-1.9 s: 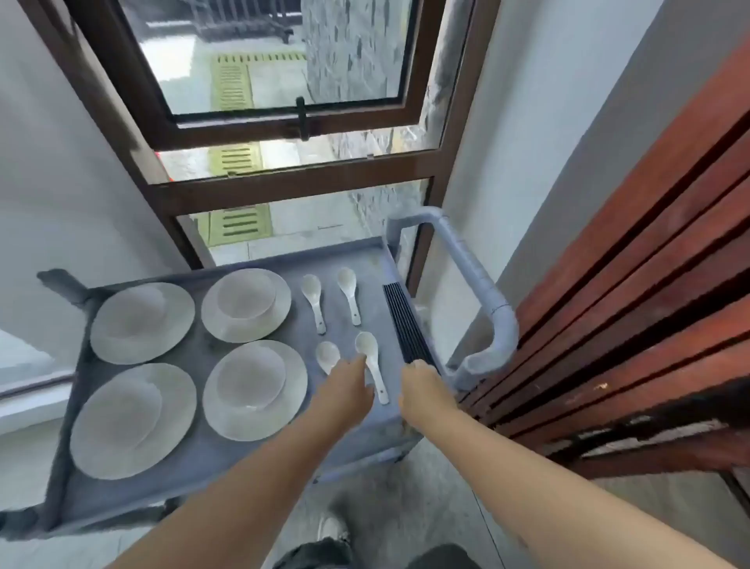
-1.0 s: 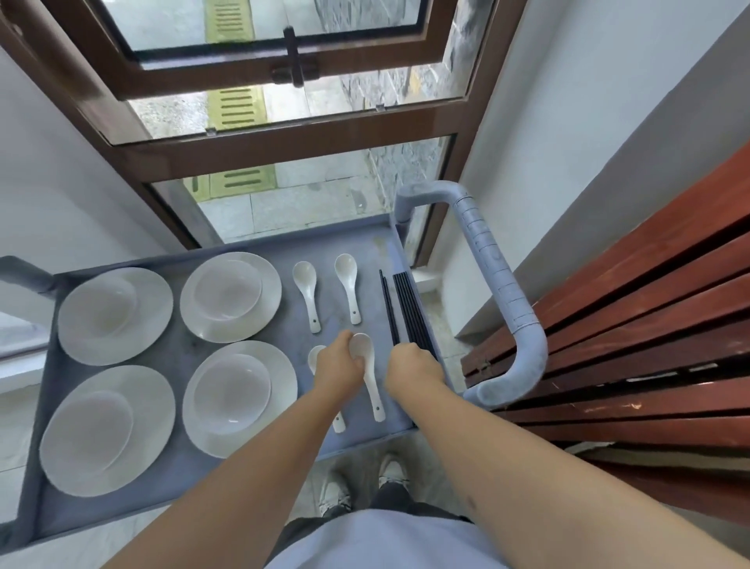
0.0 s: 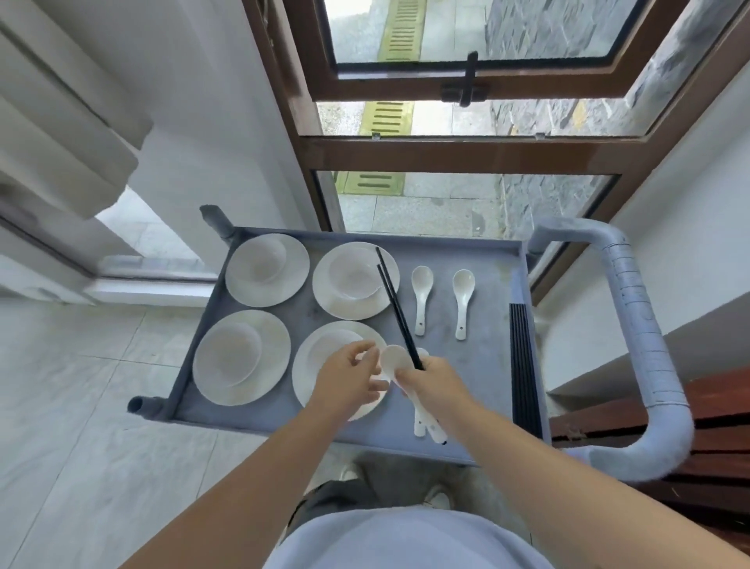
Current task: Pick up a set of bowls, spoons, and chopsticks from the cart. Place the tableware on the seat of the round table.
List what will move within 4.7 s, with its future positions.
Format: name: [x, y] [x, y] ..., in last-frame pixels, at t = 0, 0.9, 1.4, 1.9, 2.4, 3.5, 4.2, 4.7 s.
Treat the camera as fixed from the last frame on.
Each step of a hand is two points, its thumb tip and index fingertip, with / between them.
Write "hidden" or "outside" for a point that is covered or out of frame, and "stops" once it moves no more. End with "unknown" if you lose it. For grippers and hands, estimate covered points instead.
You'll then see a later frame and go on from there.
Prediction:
white bowl: [332, 352] [347, 370] [308, 388] outside outside hidden hidden hidden
white plate: [337, 368] [349, 380] [324, 394] outside outside hidden hidden hidden
white ceramic spoon: [408, 387] [396, 364] [374, 363] [83, 501] outside hidden hidden hidden
pair of black chopsticks: [409, 343] [403, 341] [373, 337] [68, 473] outside hidden hidden hidden
left hand: [375, 350]/[380, 351] [322, 380]/[314, 374] [283, 409]/[282, 394] outside outside unknown
right hand: [400, 374]/[400, 378] [392, 370]/[401, 372] [363, 365]/[370, 370] [86, 521]/[78, 518] outside unknown

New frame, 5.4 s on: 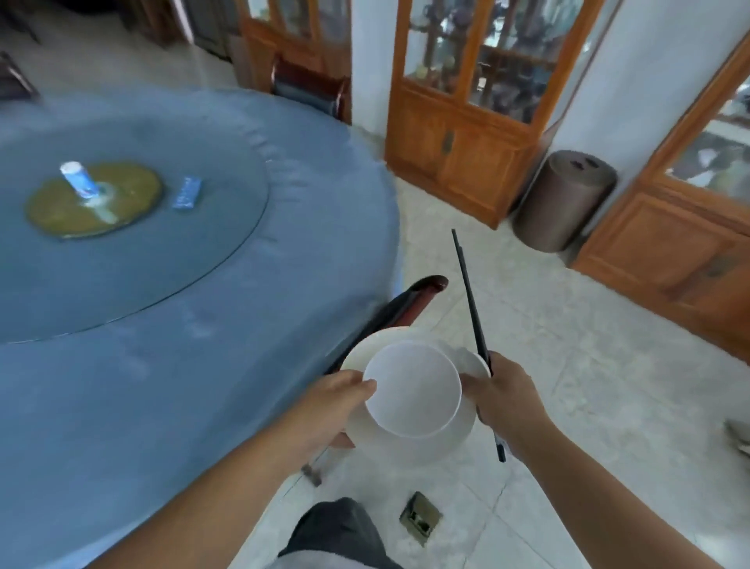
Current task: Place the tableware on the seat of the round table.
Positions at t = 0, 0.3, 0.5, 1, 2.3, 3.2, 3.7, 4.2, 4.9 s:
white bowl: [411, 388] [332, 314] [302, 301] [281, 313] [269, 306] stops
white plate: [409, 398] [330, 319] [304, 304] [283, 311] [273, 313] stops
white ceramic spoon: [475, 367] [374, 283] [338, 272] [301, 287] [294, 293] [278, 295] stops
pair of black chopsticks: [480, 344] [375, 263] [336, 255] [297, 274] [309, 260] [312, 261] [308, 256] [315, 280] [293, 299]
left hand: [372, 381]/[384, 386] [296, 318]/[305, 321] [273, 305]/[276, 305] [258, 317]/[262, 314] [269, 305]/[274, 304] [249, 319]/[239, 318] [335, 291]/[343, 291] [301, 318]/[310, 326] [246, 348]/[247, 342]
right hand: [459, 377]/[464, 376] [364, 294]/[364, 286] [330, 283]/[328, 275] [305, 291]/[303, 291] [312, 283]/[316, 282] [311, 269]/[310, 278] [309, 269]/[309, 281] [315, 292]/[324, 298] [302, 307]/[305, 303]

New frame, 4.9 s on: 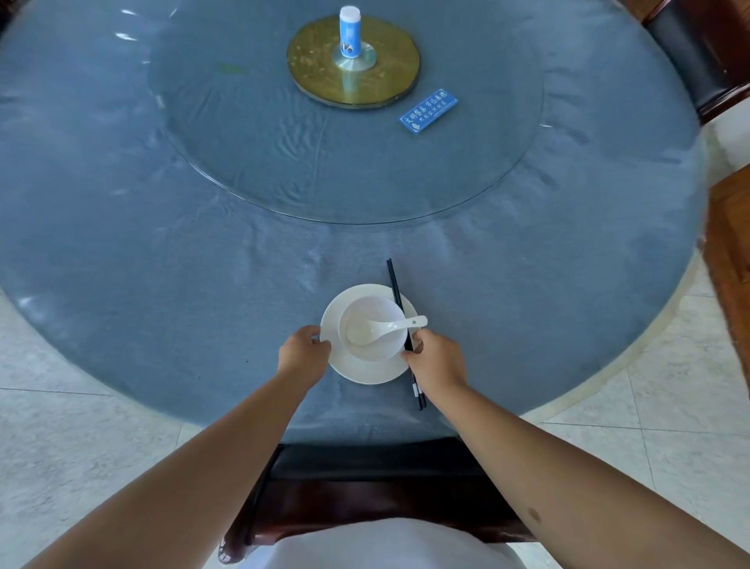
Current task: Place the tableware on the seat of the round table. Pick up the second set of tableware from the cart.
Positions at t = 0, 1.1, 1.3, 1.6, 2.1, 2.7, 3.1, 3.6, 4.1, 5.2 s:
left hand: [320, 346]/[330, 335] [313, 355]/[289, 325] [281, 390]/[237, 344] [78, 564]/outside outside outside outside outside outside outside
right hand: [406, 352]/[413, 351] [455, 314]/[462, 302] [359, 332]/[358, 289] [113, 546]/[76, 442] outside outside outside outside outside outside

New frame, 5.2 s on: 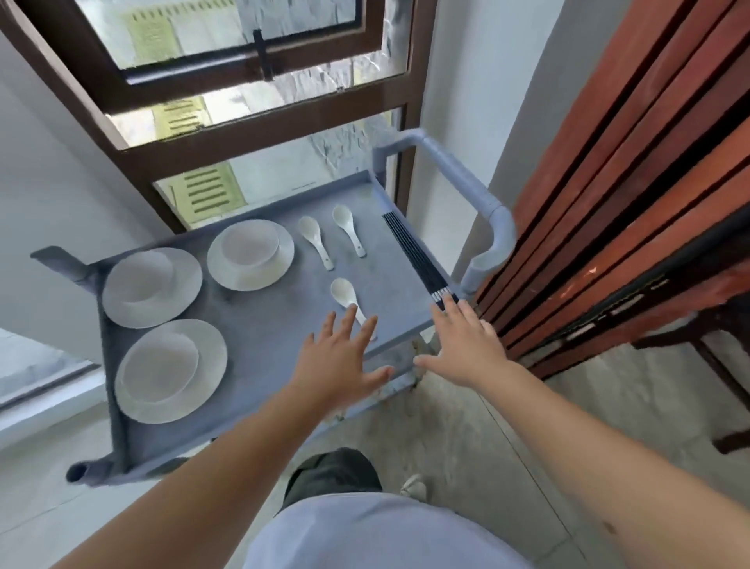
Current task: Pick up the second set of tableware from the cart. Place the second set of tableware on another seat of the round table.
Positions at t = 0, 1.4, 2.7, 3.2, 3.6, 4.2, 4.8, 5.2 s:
white bowl: [159, 366] [159, 366] [159, 366] [169, 369] [186, 361] [174, 489] outside hidden
white plate: [171, 371] [171, 371] [171, 371] [177, 368] [197, 362] [197, 479] outside hidden
white ceramic spoon: [349, 302] [352, 282] [250, 307] [223, 329] [238, 321] [190, 401] outside hidden
pair of black chopsticks: hidden [393, 253] [246, 296] [229, 320] [241, 307] [176, 387] outside hidden
left hand: [391, 366]/[374, 312] [354, 308]/[354, 293] [130, 379]/[119, 380] [141, 381]/[120, 371] [161, 386]/[151, 380] [156, 540]/[183, 537] outside unknown
right hand: [412, 356]/[435, 299] [408, 279]/[407, 280] [238, 327]/[248, 315] [220, 342]/[231, 341] [239, 331]/[233, 327] [204, 416]/[195, 413] outside unknown

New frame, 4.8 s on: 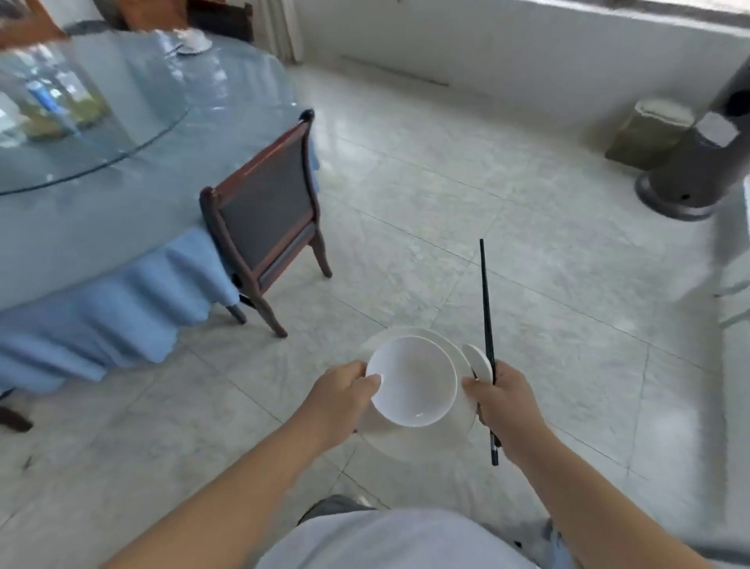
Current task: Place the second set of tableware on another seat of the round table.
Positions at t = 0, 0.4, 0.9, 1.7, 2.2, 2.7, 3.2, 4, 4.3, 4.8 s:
white bowl: [411, 380] [310, 277] [276, 154] [204, 155] [207, 161] [193, 128] stops
white plate: [415, 394] [317, 290] [284, 163] [210, 160] [210, 166] [198, 141] stops
white ceramic spoon: [478, 366] [363, 256] [307, 132] [222, 139] [222, 147] [204, 124] [201, 128] [201, 136] stops
pair of black chopsticks: [489, 352] [368, 243] [306, 122] [223, 136] [221, 144] [198, 125] [211, 105] [224, 120] [190, 84] [194, 88]
left hand: [378, 374]/[387, 385] [278, 275]/[290, 285] [256, 158]/[264, 163] [190, 163]/[195, 162] [196, 165]/[199, 174] [199, 127]/[198, 122] [191, 144]/[191, 144] [184, 150]/[175, 154] [187, 112]/[199, 109] [213, 121]/[218, 115]
right hand: [470, 389]/[472, 388] [361, 275]/[363, 273] [310, 146]/[313, 146] [226, 145]/[227, 146] [228, 151]/[232, 154] [206, 135]/[213, 133] [216, 119]/[219, 117] [220, 126]/[226, 130] [184, 90]/[178, 92] [193, 99]/[193, 106]

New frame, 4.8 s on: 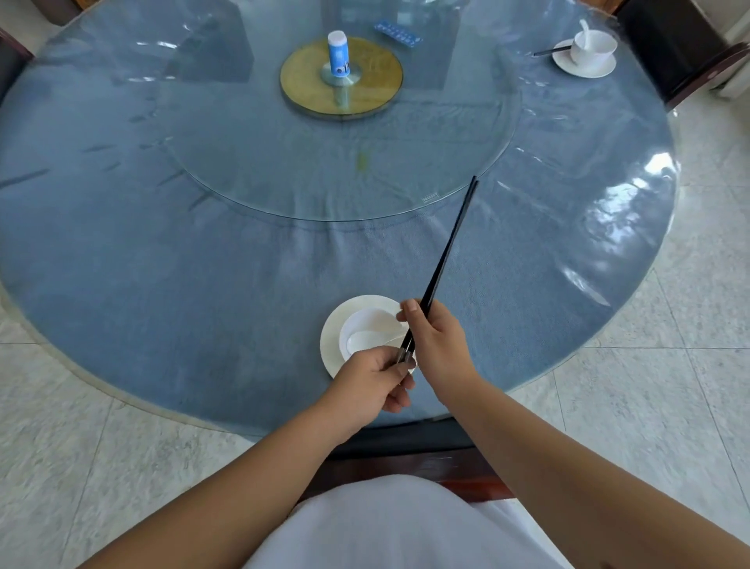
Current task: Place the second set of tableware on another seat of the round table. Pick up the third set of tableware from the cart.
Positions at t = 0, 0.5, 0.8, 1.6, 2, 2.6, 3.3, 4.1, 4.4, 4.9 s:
white bowl: [369, 337] [369, 337] [369, 337] [369, 337] [369, 337] [376, 323] [368, 326] hidden hidden hidden
pair of black chopsticks: [435, 279] [454, 333] [413, 339] [402, 330] [404, 323] [402, 321] [394, 318] hidden hidden hidden
left hand: [401, 362]/[415, 369] [352, 347]/[346, 333] [341, 353]/[332, 349] [323, 351]/[330, 347] [328, 339]/[324, 337] [358, 340]/[350, 310] [338, 394]/[308, 326] outside unknown
right hand: [411, 301]/[400, 312] [441, 346]/[445, 352] [405, 359]/[414, 366] [403, 349]/[407, 349] [409, 338]/[413, 350] [406, 328]/[414, 344] [395, 382]/[425, 314] outside unknown

